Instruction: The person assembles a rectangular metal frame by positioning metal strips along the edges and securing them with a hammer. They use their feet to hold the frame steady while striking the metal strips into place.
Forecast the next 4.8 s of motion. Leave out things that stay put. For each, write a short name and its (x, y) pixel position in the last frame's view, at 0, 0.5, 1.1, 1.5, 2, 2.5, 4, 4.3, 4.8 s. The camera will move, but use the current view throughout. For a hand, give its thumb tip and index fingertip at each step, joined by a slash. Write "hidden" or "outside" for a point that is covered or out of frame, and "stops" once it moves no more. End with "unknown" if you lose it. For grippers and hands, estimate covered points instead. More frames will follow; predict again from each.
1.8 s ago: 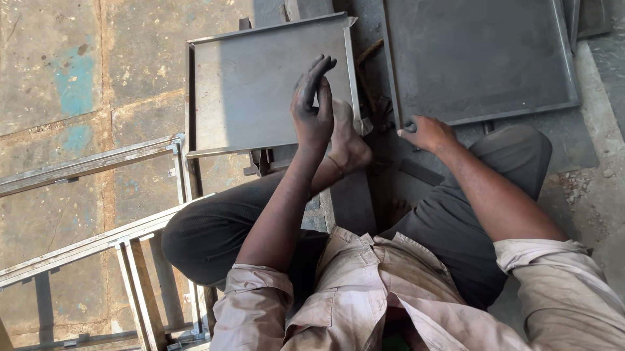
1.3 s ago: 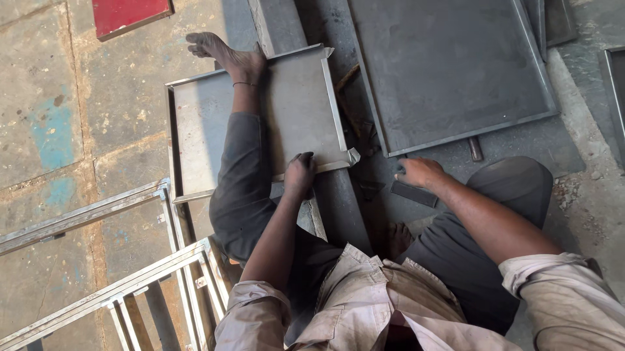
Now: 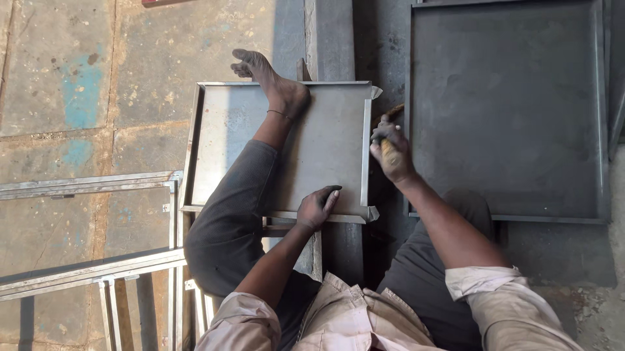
silver sheet-metal tray: (281, 152) (266, 131) stops
ball-peen hammer with light yellow handle: (389, 144) (304, 189) (304, 158) (322, 200) (331, 221) (351, 151) (370, 198) hidden hidden
stack of dark metal trays: (506, 110) (506, 110) (506, 110) (506, 110) (506, 110) (506, 110) (506, 110) (469, 117) (474, 92)
left hand: (341, 189)/(340, 181) (312, 217)/(313, 209) (319, 180)/(318, 175) (318, 215)/(308, 206) (329, 240)/(322, 228) (348, 176)/(336, 165) (331, 171)/(317, 150) (322, 168)/(318, 155) (324, 175)/(321, 162)
right hand: (375, 146)/(378, 141) (349, 172)/(355, 147) (370, 161)/(357, 172) (371, 159)/(357, 177) (378, 153)/(370, 165) (383, 162)/(367, 175) (378, 187)/(385, 173) (411, 211)/(415, 203) (429, 166)/(426, 163)

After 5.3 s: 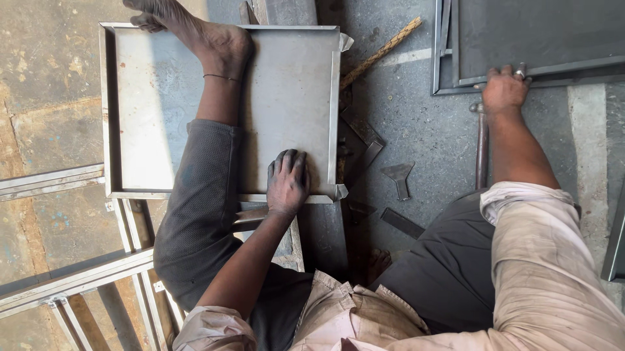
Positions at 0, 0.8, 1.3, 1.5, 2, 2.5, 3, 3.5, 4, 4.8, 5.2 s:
ball-peen hammer with light yellow handle: hidden hidden hidden hidden hidden hidden hidden (361, 196) (376, 204) (455, 202) (435, 217)
stack of dark metal trays: (542, 34) (575, 105) stops
flat dark metal bar: (402, 223) (402, 223) (402, 223) (402, 223) (397, 218) (360, 147) (324, 132) (324, 148) (331, 182) (349, 156) (339, 166)
left hand: (306, 169)/(302, 151) (304, 171)/(299, 154) (303, 168)/(300, 150) (305, 167)/(301, 149) (305, 162)/(301, 150) (325, 161)/(299, 132) (332, 152)/(321, 125) (331, 153)/(324, 134) (325, 167)/(313, 164) (342, 163)/(318, 149) (340, 168)/(317, 147)
right hand: (481, 82)/(489, 66) (370, 83)/(364, 68) (366, 90)/(362, 76) (368, 142)/(372, 136) (398, 229)/(397, 209) (397, 151)/(397, 145) (343, 210)/(338, 196) (357, 207)/(346, 188) (370, 200)/(371, 200) (444, 220)/(447, 225) (419, 210)/(431, 204)

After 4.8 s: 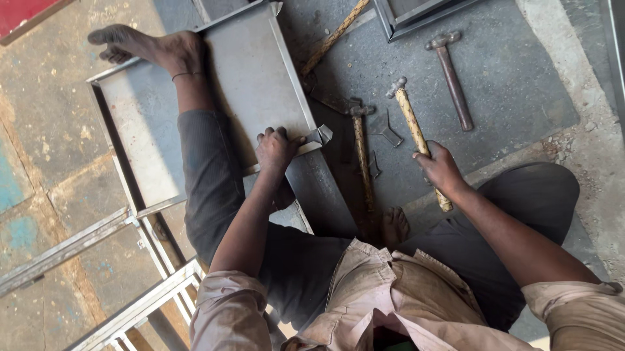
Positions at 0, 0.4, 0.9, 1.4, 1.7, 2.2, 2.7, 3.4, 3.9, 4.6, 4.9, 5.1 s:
ball-peen hammer with light yellow handle: (418, 139) (413, 161) (419, 145) (370, 181) (434, 129) (400, 172) (372, 197) (406, 168) (360, 191) (435, 141) (385, 174) (418, 158)
flat dark metal bar: (307, 139) (306, 142) (313, 133) (311, 132) (312, 114) (314, 134) (315, 143) (313, 130) (311, 136) (315, 128) (319, 134) (322, 132)
right hand: (414, 159)/(421, 163) (395, 161)/(406, 152) (409, 149)/(405, 160) (388, 168)/(387, 180) (426, 149)/(419, 158) (398, 163)/(394, 178) (380, 194)/(380, 202) (391, 176)/(389, 184) (363, 192)/(366, 198) (411, 157)/(408, 165) (376, 180)/(378, 189) (397, 164)/(396, 172)

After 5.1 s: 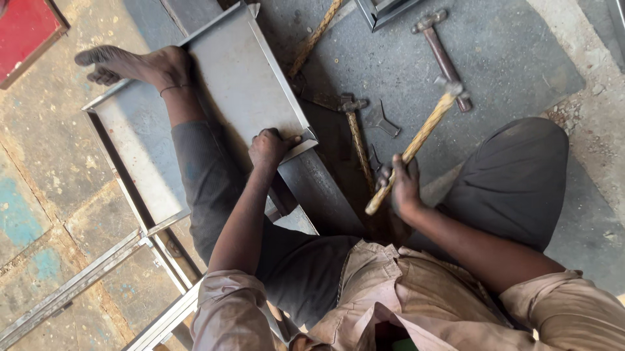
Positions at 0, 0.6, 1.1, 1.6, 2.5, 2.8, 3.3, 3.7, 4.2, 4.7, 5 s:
ball-peen hammer with light yellow handle: (414, 146) (370, 167) (371, 170) (370, 162) (384, 146) (370, 155) (392, 129) (364, 136) (375, 115) (364, 124) (354, 129)
flat dark metal bar: (301, 137) (302, 130) (294, 139) (286, 130) (290, 139) (292, 139) (290, 130) (292, 133) (289, 128) (289, 124) (296, 135)
left hand: (300, 138)/(276, 142) (299, 135)/(277, 139) (290, 143)/(276, 131) (284, 142)/(268, 122) (282, 121)/(276, 135) (281, 120)/(276, 134) (282, 119)/(276, 133) (282, 117)/(277, 132) (283, 116)/(280, 128) stops
right hand: (392, 156)/(392, 164) (360, 183)/(363, 188) (362, 179)/(368, 185) (362, 176)/(368, 181) (373, 155)/(372, 169) (370, 157)/(371, 172) (381, 148)/(378, 163) (366, 164)/(370, 167) (378, 153)/(389, 151) (371, 156)/(384, 147) (368, 152)/(382, 143)

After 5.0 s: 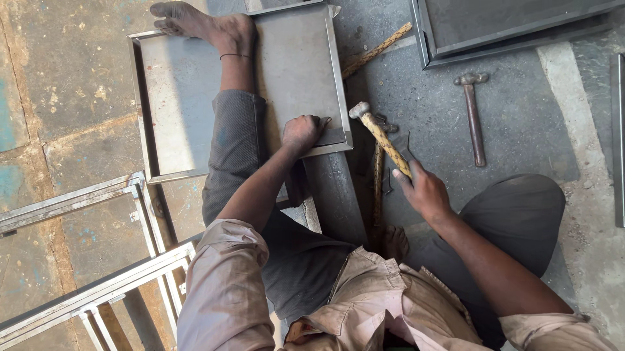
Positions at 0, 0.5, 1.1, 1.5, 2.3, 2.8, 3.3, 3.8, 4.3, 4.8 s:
ball-peen hammer with light yellow handle: (389, 148) (395, 139) (390, 163) (389, 165) (424, 155) (383, 179) (400, 170) (375, 191) (381, 187) (380, 194)
right hand: (396, 172)/(409, 170) (399, 170)/(412, 166) (402, 178)/(414, 171) (396, 185)/(407, 176) (406, 165)/(405, 177) (391, 174)/(391, 183) (388, 171)/(386, 180) (379, 190)/(379, 198) (379, 195)/(379, 204) (373, 195)/(376, 207)

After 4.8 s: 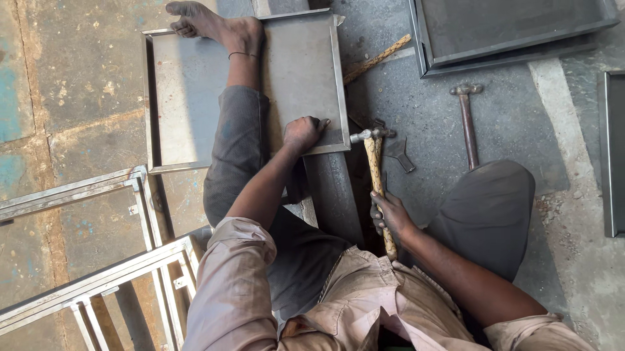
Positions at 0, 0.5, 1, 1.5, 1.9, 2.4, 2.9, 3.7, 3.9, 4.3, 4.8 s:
silver sheet-metal tray: (244, 91) (244, 91) (253, 124) (241, 117) stops
ball-peen hammer with light yellow handle: (378, 191) (363, 188) (418, 107) (388, 97) (381, 101) (427, 99) (432, 89) (433, 82) (355, 92) (378, 82) (375, 72)
flat dark metal bar: (329, 137) (329, 159) (315, 124) (301, 54) (295, 47) (309, 41) (306, 38) (309, 31) (301, 35) (306, 38) (299, 28)
left hand: (330, 120)/(317, 129) (330, 158)/(320, 150) (316, 134)/(305, 117) (307, 65)/(268, 57) (299, 52)/(260, 49) (313, 47)/(274, 46) (313, 42)/(275, 41) (310, 33)/(273, 34) (310, 30)/(273, 31) (310, 29)/(272, 31) (306, 25)/(269, 31)
right hand: (372, 192)/(374, 204) (335, 201)/(340, 198) (397, 142)/(399, 152) (379, 126)/(380, 137) (377, 121)/(377, 132) (421, 109)/(412, 112) (416, 102)/(406, 108) (420, 95)/(407, 101) (362, 104)/(360, 115) (381, 93)/(376, 103) (372, 90)/(370, 102)

